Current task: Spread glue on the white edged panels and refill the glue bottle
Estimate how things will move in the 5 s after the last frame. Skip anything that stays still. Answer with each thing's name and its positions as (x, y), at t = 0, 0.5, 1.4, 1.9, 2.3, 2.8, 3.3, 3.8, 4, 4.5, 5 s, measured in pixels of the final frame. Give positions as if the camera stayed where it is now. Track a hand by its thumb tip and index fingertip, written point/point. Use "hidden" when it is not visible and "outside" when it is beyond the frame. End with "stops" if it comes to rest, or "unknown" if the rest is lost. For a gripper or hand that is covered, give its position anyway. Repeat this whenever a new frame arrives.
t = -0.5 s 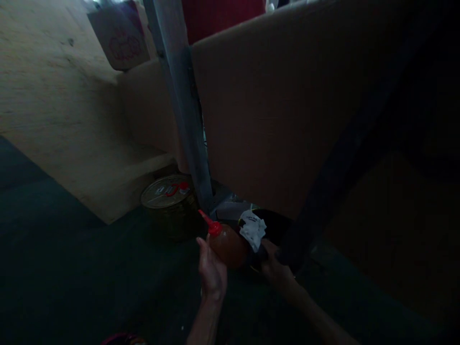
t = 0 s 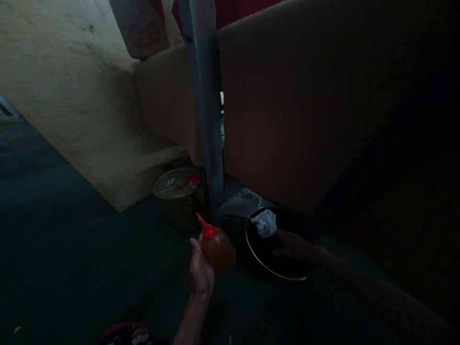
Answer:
amber glue squeeze bottle with red nozzle: (218, 249) (222, 267) (227, 285) (221, 295) (216, 304) (215, 286) (215, 305) (216, 316) stops
dark scoop with crumpled white cloth: (266, 228) (265, 231) (269, 234) (269, 244) (270, 243) (268, 240) (267, 239) (269, 236) (268, 236) (275, 239) (283, 232)
right hand: (278, 252)/(271, 235) (282, 254)/(273, 231) (280, 255)/(279, 229) (275, 258)/(273, 239) (277, 260)/(277, 234) (276, 255)/(277, 233) (274, 256)/(275, 233) (280, 257)/(275, 229) (288, 253)/(277, 226) (281, 247)/(282, 227) unknown

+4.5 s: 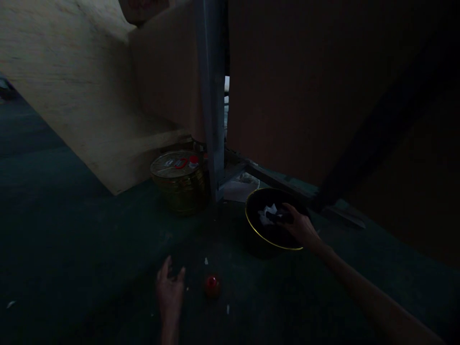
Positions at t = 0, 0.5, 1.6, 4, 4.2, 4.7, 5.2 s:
dark scoop with crumpled white cloth: (273, 215) (282, 205) (260, 201) (282, 207) hidden hidden hidden
left hand: (181, 266)/(173, 254) (277, 229)/(274, 197) (259, 207)/(259, 203) (275, 212)/(282, 190) (281, 201)/(280, 183) (281, 196)/(273, 177) (200, 227)/(198, 208)

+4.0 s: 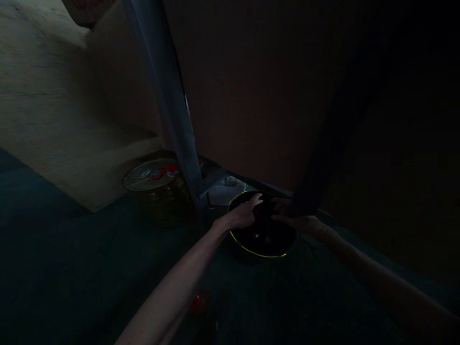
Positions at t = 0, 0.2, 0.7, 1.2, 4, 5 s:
left hand: (254, 220)/(262, 194) (259, 209)/(258, 188) (256, 204)/(250, 182) (172, 246)/(173, 223) unknown

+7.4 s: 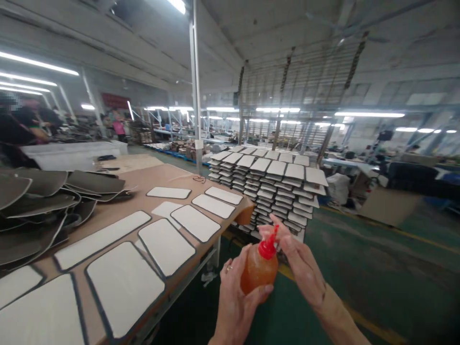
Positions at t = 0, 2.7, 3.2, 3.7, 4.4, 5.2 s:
amber glue squeeze bottle with red nozzle: (259, 269) hidden hidden (257, 201) (259, 205) (269, 199)

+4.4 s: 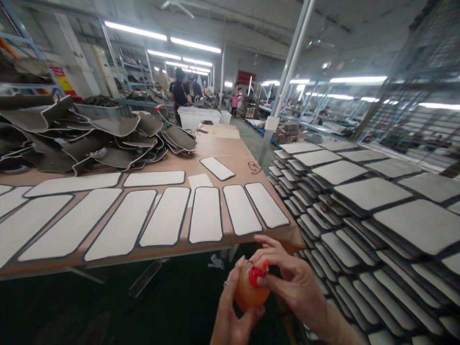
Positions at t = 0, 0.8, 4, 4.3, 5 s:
amber glue squeeze bottle with red nozzle: (252, 286) (277, 309) (226, 293) (221, 293) (221, 290)
left hand: (259, 303)/(243, 262) (274, 343)/(261, 272) (229, 297)/(230, 285) (223, 295)/(225, 287) (223, 292)/(224, 281)
right hand: (256, 279)/(255, 275) (278, 296)/(283, 294) (231, 286)/(224, 283) (229, 269)/(226, 266) (222, 266)/(223, 263)

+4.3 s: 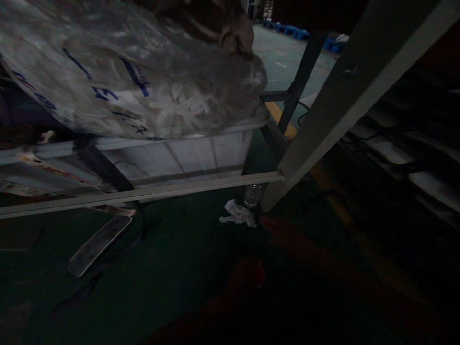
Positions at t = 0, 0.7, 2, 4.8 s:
crumpled white rag: (239, 215) (242, 212) (263, 273) (265, 271)
left hand: (260, 284)/(261, 264) (260, 280)/(258, 253) (254, 267)/(254, 249) (253, 269)/(249, 246)
right hand: (272, 231)/(261, 223) (249, 220)/(250, 214) (262, 278)/(257, 266) (267, 275)/(267, 264)

